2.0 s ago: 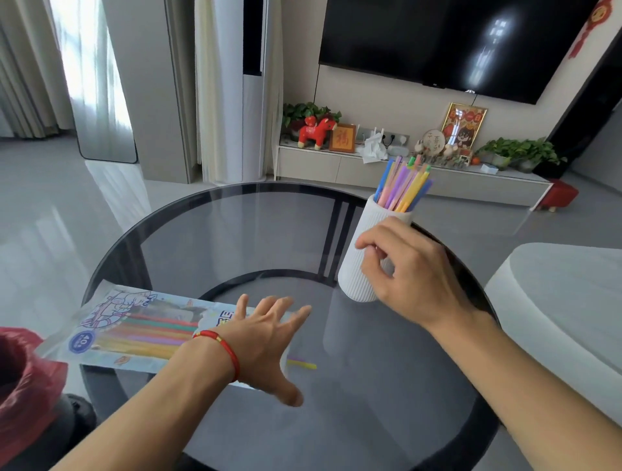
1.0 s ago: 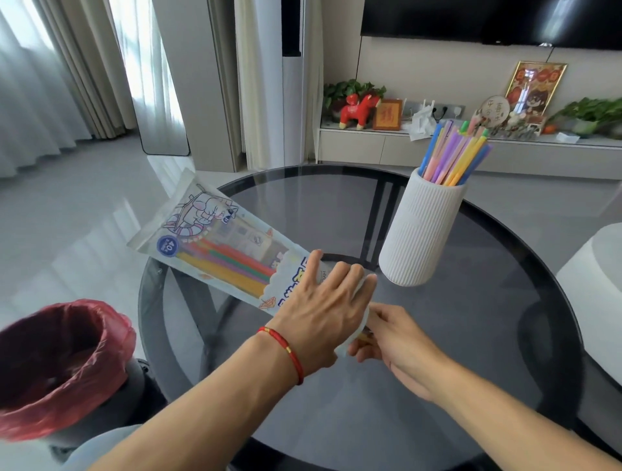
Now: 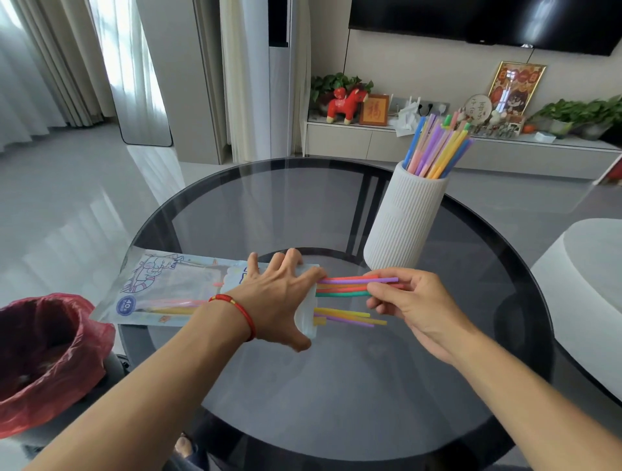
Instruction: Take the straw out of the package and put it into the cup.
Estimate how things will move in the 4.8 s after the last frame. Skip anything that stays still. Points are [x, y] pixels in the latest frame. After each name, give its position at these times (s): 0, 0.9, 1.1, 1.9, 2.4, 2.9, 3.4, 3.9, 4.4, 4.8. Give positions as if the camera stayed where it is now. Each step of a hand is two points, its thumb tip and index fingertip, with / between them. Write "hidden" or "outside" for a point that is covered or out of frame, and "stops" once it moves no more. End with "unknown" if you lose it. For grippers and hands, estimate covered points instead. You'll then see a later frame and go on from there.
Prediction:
clear plastic straw package: [206, 293] [177, 314] [177, 314] [177, 314] [177, 314] [177, 314] [177, 314] [177, 314] [177, 314] [215, 289]
bunch of orange, purple and teal straws: [326, 286] [410, 271] [461, 241] [516, 210] [527, 90] [472, 111] [431, 141] hidden hidden hidden
left hand: [311, 347]/[326, 272] [339, 301]/[327, 295] [334, 312]/[328, 274] [339, 292]/[350, 260] [335, 278]/[355, 231] [337, 278]/[356, 232] [338, 279]/[357, 233] [335, 280]/[354, 234] [276, 369]/[302, 268] [305, 338]/[321, 266]
right hand: [370, 288]/[364, 280] [382, 256]/[371, 273] [433, 224]/[424, 248] [459, 203]/[445, 229] [468, 108]/[459, 141] [437, 105]/[452, 131] [439, 118]/[451, 74] [420, 137]/[412, 129] [380, 258]/[376, 262] [341, 300]/[341, 313]

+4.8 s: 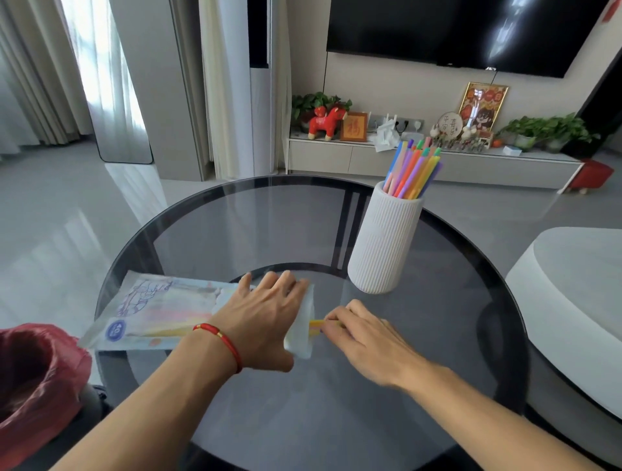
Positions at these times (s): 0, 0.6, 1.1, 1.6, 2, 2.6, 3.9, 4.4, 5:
clear plastic straw package: [199, 315] [187, 316] [159, 345] [162, 364] [191, 350] [188, 350] [182, 284] [173, 201] [203, 189]
bunch of yellow and purple straws: [316, 326] [317, 310] [385, 286] [446, 269] [526, 200] [461, 126] hidden hidden hidden
bunch of red, yellow and purple straws: hidden hidden [159, 343] [175, 344] [206, 337] [200, 340] [192, 277] [187, 244] [217, 232]
left hand: [291, 360]/[306, 286] [273, 355]/[301, 272] [319, 318]/[305, 312] [312, 370]/[313, 289] [337, 377]/[342, 297] [327, 374]/[336, 299] [298, 335]/[352, 274] [298, 288]/[350, 266] [301, 289]/[352, 266]
right hand: [326, 319]/[327, 332] [354, 306]/[346, 312] [428, 252]/[413, 264] [405, 253]/[396, 286] [468, 174]/[437, 209] [430, 104]/[428, 138] [345, 289]/[318, 321] [297, 302]/[285, 313] [317, 281]/[294, 285]

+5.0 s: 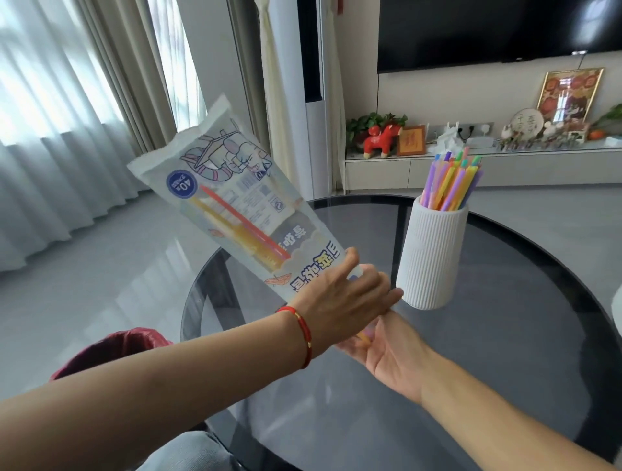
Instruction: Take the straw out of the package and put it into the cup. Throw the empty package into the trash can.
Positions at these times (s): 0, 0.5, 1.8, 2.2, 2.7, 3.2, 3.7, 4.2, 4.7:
clear plastic straw package: [258, 216] [240, 225] [264, 331] stops
bunch of red, yellow and purple straws: [267, 251] [263, 273] [455, 292] [458, 284] [574, 130] [477, 136] [457, 159] hidden hidden
left hand: [341, 301]/[390, 279] [318, 307]/[386, 278] [396, 333]/[383, 322] [374, 327]/[378, 314] [357, 305]/[369, 293] [361, 306]/[372, 294] [360, 306]/[373, 291] [358, 307]/[369, 293] [289, 370]/[299, 346]
right hand: [358, 294]/[337, 298] [349, 314]/[340, 312] [424, 280]/[417, 308] [428, 278]/[425, 308] [518, 119]/[488, 160] [447, 127]/[463, 160] [460, 113]/[528, 26] [432, 169]/[435, 140] [330, 332]/[342, 296]

